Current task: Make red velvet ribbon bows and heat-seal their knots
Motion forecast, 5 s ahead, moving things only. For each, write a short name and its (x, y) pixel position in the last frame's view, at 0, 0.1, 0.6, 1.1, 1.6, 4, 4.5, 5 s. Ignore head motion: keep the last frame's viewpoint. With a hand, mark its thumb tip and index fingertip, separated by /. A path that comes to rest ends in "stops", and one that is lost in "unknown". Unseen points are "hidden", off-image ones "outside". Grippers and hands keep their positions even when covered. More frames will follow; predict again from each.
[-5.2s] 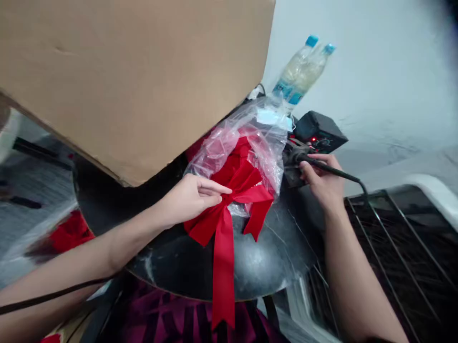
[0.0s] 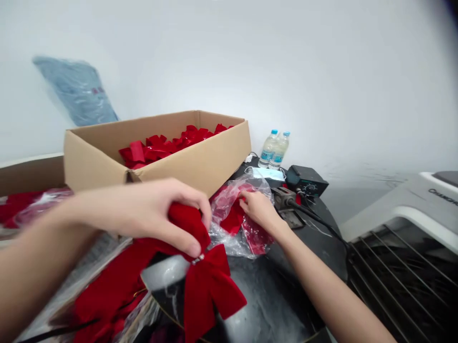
red velvet ribbon bow: (198, 258) (217, 261) (231, 255) stops
short red velvet strip: hidden (237, 212) (249, 203) (246, 199) (247, 214) (244, 209) (246, 213) (247, 217)
left hand: (210, 261)/(212, 249) (228, 261)/(227, 250) (248, 206)/(251, 202) (242, 205)/(237, 188) (247, 214)/(242, 211) (242, 213)/(238, 198) (246, 214)/(244, 202) (246, 217)/(247, 204)
right hand: (236, 201)/(238, 197) (240, 196)/(242, 196) (257, 198)/(254, 199) (250, 208)/(250, 197) (253, 216)/(248, 213) (248, 219)/(250, 211) (249, 216)/(250, 213) (249, 219)/(251, 220)

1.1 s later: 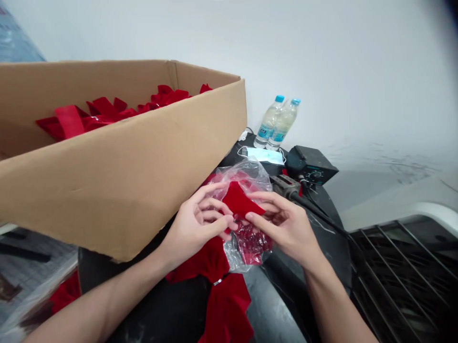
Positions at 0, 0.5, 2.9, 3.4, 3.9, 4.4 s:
short red velvet strip: (240, 203) (242, 226) (238, 222) (241, 226) (243, 232) (243, 234)
left hand: (235, 216)/(228, 184) (243, 230)/(234, 219) (234, 228)/(230, 205) (241, 232)/(238, 208) (242, 237)/(242, 210) (242, 238)/(245, 216)
right hand: (247, 217)/(246, 199) (250, 228)/(244, 223) (244, 239)/(246, 221) (246, 232)/(246, 225) (245, 236)/(248, 234) (240, 242)/(238, 233)

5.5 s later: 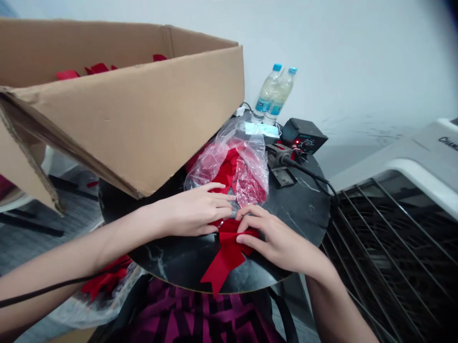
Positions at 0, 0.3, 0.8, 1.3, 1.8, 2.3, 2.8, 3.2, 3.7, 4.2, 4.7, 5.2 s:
red velvet ribbon bow: (223, 225) (235, 207) (225, 194) (218, 192) (218, 211) (226, 213) (233, 191) stops
short red velvet strip: (243, 232) (255, 229) (229, 267) (245, 213) (250, 238) (278, 233) (254, 204) (236, 196) stops
left hand: (221, 225)/(230, 224) (228, 203)/(228, 195) (229, 194)/(228, 193) (234, 212)/(238, 194) (227, 245)/(227, 230) (237, 198)/(235, 212) (239, 182)/(227, 189) (235, 191)/(228, 193) (237, 201)/(231, 192) (233, 194)/(227, 192) (233, 190)/(226, 190) (233, 185)/(227, 187)
right hand: (239, 235)/(243, 241) (260, 231)/(268, 235) (231, 276)/(233, 278) (248, 216)/(252, 219) (252, 239)/(257, 242) (280, 233)/(286, 239) (259, 209)/(260, 218) (235, 198)/(235, 206) stops

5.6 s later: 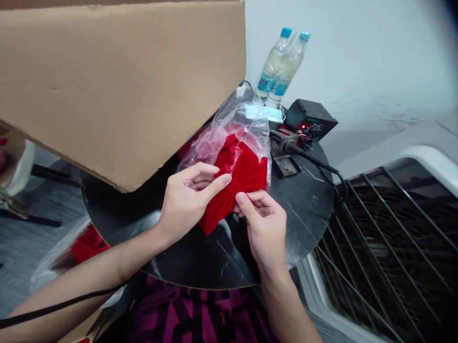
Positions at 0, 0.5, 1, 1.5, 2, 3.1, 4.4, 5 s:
red velvet ribbon bow: (235, 187) (235, 188) (237, 202) (237, 212) (236, 201) (220, 194) (224, 193) (225, 193)
short red velvet strip: (236, 189) (236, 190) (239, 203) (240, 213) (239, 203) (236, 197) (228, 207) (229, 205)
left hand: (232, 179)/(226, 177) (236, 179)/(227, 180) (234, 201)/(228, 188) (237, 215)/(236, 203) (236, 212)/(235, 195) (229, 193)/(226, 190) (226, 192)/(216, 199) (225, 193)/(224, 199)
right hand: (239, 194)/(241, 201) (239, 196)/(245, 203) (242, 206)/(250, 209) (244, 217)/(254, 216) (243, 209)/(246, 206) (243, 262)/(226, 259) (250, 197)/(251, 199) (250, 218)/(236, 213)

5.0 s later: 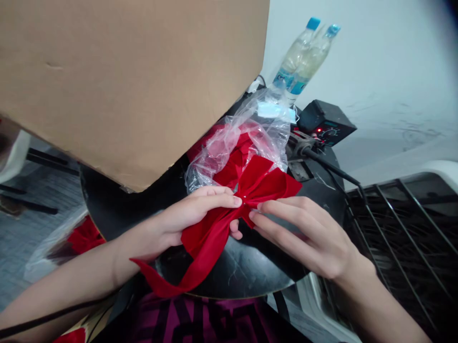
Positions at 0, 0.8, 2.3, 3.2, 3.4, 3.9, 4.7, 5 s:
red velvet ribbon bow: (243, 201) (244, 208) (238, 219) (243, 221) (243, 219) (243, 202) (244, 199) (243, 189)
left hand: (243, 200)/(241, 207) (250, 211)/(247, 195) (241, 224)/(236, 201) (251, 231)/(249, 194) (247, 229)/(247, 207) (243, 206)/(243, 196) (241, 202)/(244, 199) (242, 195)/(243, 193)
right hand: (273, 233)/(256, 225) (268, 235)/(259, 232) (247, 224)/(241, 223) (247, 223)/(242, 223) (245, 216)/(240, 219) (251, 214)/(257, 201) (254, 213)/(251, 206) (261, 207)/(259, 203)

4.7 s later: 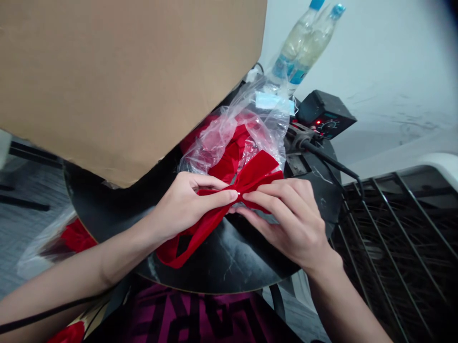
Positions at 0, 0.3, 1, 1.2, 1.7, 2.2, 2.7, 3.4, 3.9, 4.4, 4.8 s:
red velvet ribbon bow: (239, 193) (238, 183) (232, 173) (240, 179) (238, 175) (234, 168) (233, 162) (244, 168) (246, 168) (242, 174) (241, 177)
left hand: (236, 197)/(240, 193) (237, 189)/(238, 187) (232, 178)/(233, 173) (238, 183)/(240, 180) (237, 181)/(236, 173) (234, 173)/(235, 167) (236, 162)/(231, 159) (247, 170)/(243, 165) (249, 171)/(246, 167) (244, 174)/(239, 170) (237, 181)/(238, 175)
right hand: (250, 207)/(246, 200) (257, 201)/(255, 197) (236, 198)/(234, 207) (242, 200)/(240, 216) (241, 193)/(236, 198) (233, 192)/(230, 193) (228, 201)/(229, 195) (255, 206)/(251, 197) (250, 190)/(244, 185) (267, 196)/(276, 184) (264, 191)/(262, 187)

